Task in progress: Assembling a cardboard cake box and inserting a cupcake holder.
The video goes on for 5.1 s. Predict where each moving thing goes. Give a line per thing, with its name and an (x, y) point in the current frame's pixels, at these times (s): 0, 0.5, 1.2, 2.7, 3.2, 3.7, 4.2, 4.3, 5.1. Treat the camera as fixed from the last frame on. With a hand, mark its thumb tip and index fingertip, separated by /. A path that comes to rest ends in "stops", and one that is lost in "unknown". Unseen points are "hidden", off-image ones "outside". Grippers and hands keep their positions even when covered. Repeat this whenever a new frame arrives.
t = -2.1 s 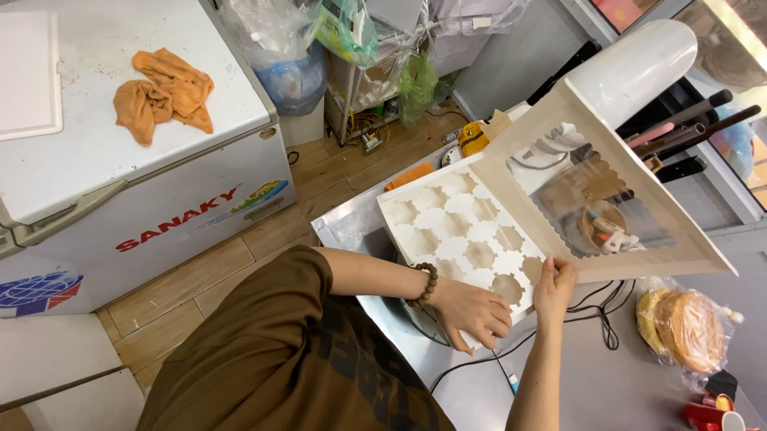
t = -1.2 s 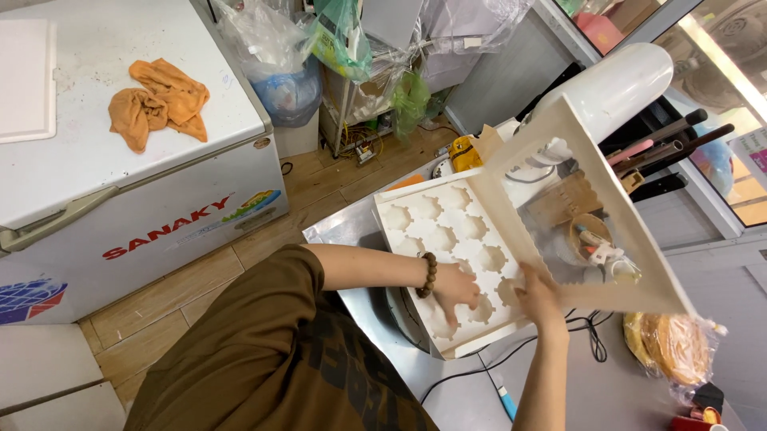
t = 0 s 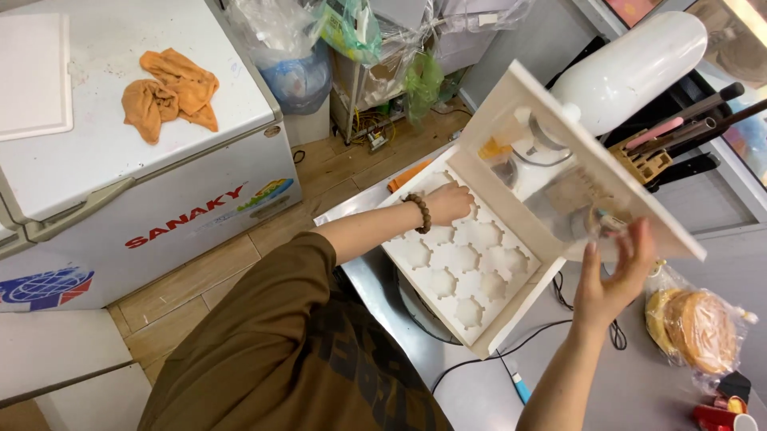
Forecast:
white cardboard cake box with window lid: (506, 213) (506, 205) (503, 204) (504, 197) stops
left hand: (450, 216)/(452, 215) (446, 221)/(448, 216) (426, 245)/(432, 240) (455, 264)/(456, 262) (406, 271)/(412, 258) (404, 264)/(403, 260) (396, 259)/(404, 258) (395, 259)/(402, 259) (413, 209)/(411, 208)
right hand: (587, 243)/(635, 222) (541, 229)/(576, 201) (540, 232)/(574, 204) stops

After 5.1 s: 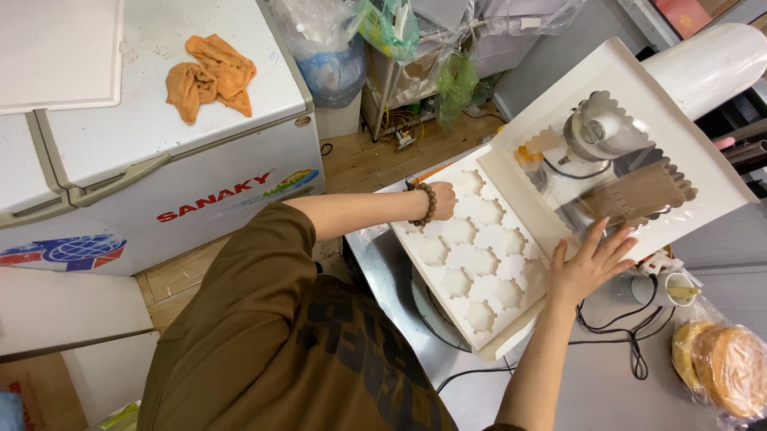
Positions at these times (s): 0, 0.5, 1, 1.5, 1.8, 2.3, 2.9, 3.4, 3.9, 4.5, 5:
left hand: (435, 210)/(432, 209) (432, 218)/(431, 215) (415, 249)/(415, 242) (428, 242)/(422, 233) (420, 236)/(419, 235) (440, 226)/(437, 222) (458, 211)/(455, 211) (465, 194)/(465, 190) (465, 191)/(467, 189) (483, 205)/(479, 197) (481, 205)/(477, 197)

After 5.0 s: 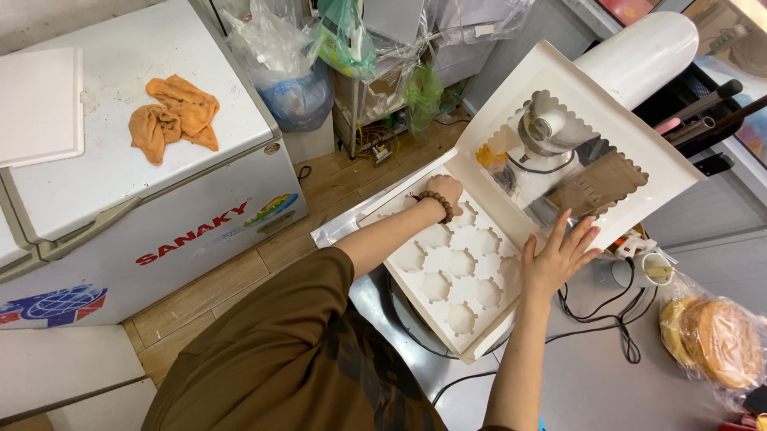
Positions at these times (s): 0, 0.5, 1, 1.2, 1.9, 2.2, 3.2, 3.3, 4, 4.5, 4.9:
left hand: (452, 207)/(448, 200) (454, 198)/(450, 198) (477, 222)/(478, 219) (471, 231)/(471, 224) (476, 227)/(472, 222) (481, 225)/(470, 222) (468, 259)/(480, 251) (468, 263)/(482, 252) (480, 261)/(489, 254) (482, 273)/(498, 263) (485, 270)/(502, 260)

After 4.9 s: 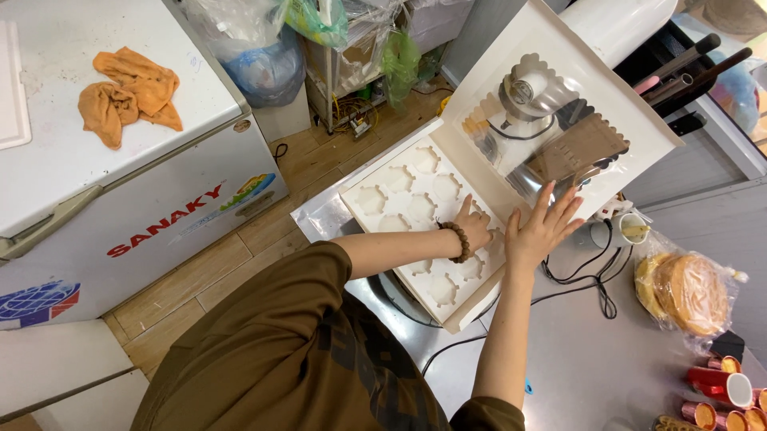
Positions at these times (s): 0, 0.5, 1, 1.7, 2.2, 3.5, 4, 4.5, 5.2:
left hand: (471, 248)/(487, 237) (477, 250)/(482, 246) (475, 269)/(487, 254) (475, 275)/(490, 256) (478, 268)/(491, 258) (447, 261)/(446, 259) (426, 274)/(429, 270) (433, 282)/(435, 282) (422, 279)/(421, 277)

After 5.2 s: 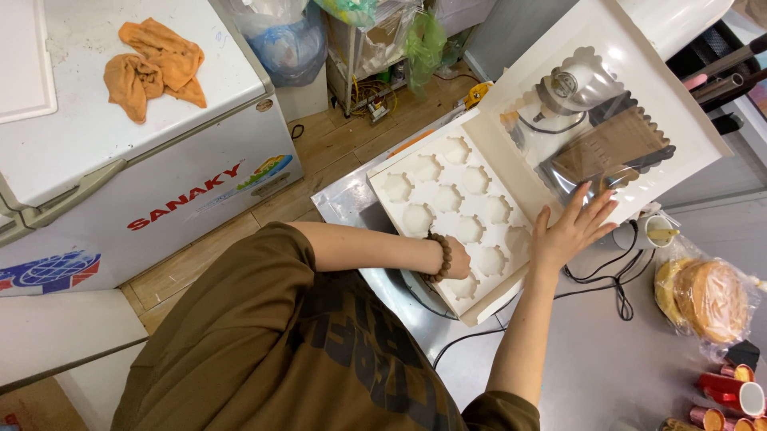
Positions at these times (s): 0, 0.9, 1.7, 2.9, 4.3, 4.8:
left hand: (439, 271)/(438, 270) (463, 318)/(462, 301) (484, 288)/(492, 286) (408, 205)/(405, 205) (415, 254)/(423, 252) (412, 247)/(421, 248)

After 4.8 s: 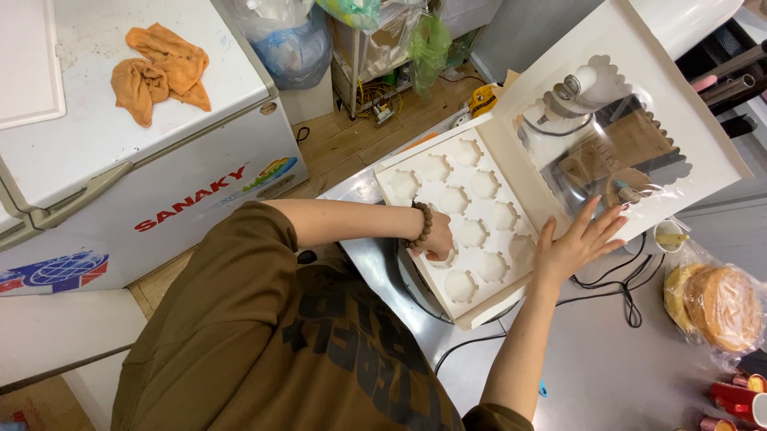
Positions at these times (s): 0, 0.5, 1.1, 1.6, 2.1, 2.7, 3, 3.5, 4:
left hand: (415, 252)/(424, 253) (443, 232)/(445, 228) (438, 190)/(439, 184) (470, 201)/(468, 199) (468, 212)/(467, 209) (458, 193)/(467, 188) (461, 189)/(465, 188) (482, 162)/(486, 161) (490, 176)/(491, 174)

